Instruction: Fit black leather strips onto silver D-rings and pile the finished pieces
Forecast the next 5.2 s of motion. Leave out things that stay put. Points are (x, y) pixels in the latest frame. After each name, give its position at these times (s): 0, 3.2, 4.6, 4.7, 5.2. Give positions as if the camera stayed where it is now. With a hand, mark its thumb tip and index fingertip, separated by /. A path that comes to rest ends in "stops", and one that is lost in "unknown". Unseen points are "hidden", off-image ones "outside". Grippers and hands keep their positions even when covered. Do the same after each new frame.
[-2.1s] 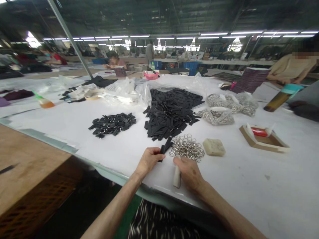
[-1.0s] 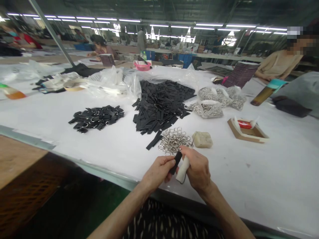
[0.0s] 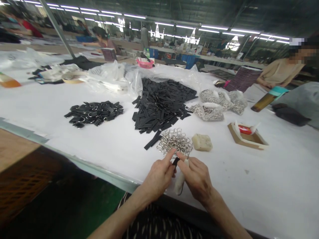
white-handled awl: (180, 179) (199, 187) (201, 177) (200, 176) (199, 175)
black leather strip: (176, 161) (189, 159) (183, 165) stops
right hand: (182, 166)/(176, 165) (196, 174)/(191, 171) (189, 168)/(193, 165) stops

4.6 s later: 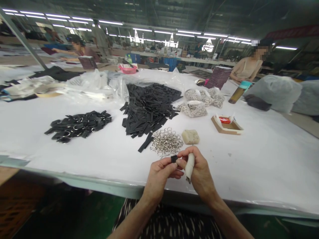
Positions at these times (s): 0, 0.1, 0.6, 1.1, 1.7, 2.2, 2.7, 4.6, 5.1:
white-handled awl: (190, 165) (189, 165) (189, 164) (189, 164) (188, 164) (181, 164) (185, 163) hidden hidden
black leather strip: (174, 159) (174, 159) (175, 160) (175, 159) (173, 159) (169, 160) (174, 155) hidden outside
left hand: (178, 163)/(182, 163) (177, 163)/(182, 163) (178, 164)/(182, 163) (180, 163)/(183, 163) (176, 162)/(179, 165) (172, 161)/(172, 160) (182, 160)/(178, 159) unknown

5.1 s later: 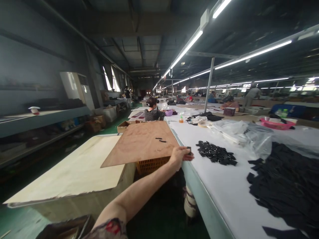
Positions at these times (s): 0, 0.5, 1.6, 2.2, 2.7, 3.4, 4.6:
black leather strip: (189, 151) outside outside outside outside outside outside
left hand: (191, 148)/(191, 150) outside outside outside outside outside outside

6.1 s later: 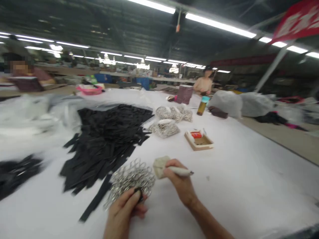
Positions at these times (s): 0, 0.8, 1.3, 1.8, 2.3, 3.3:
white-handled awl: (177, 171) (181, 172) (179, 174) (179, 174) (179, 174) (161, 206)
black leather strip: (139, 194) (140, 195) (132, 202) (24, 235) hidden hidden
left hand: (143, 194)/(145, 196) (143, 196)/(144, 197) (139, 201)/(141, 202) (23, 230)/(24, 230) outside (94, 216)/(99, 211)

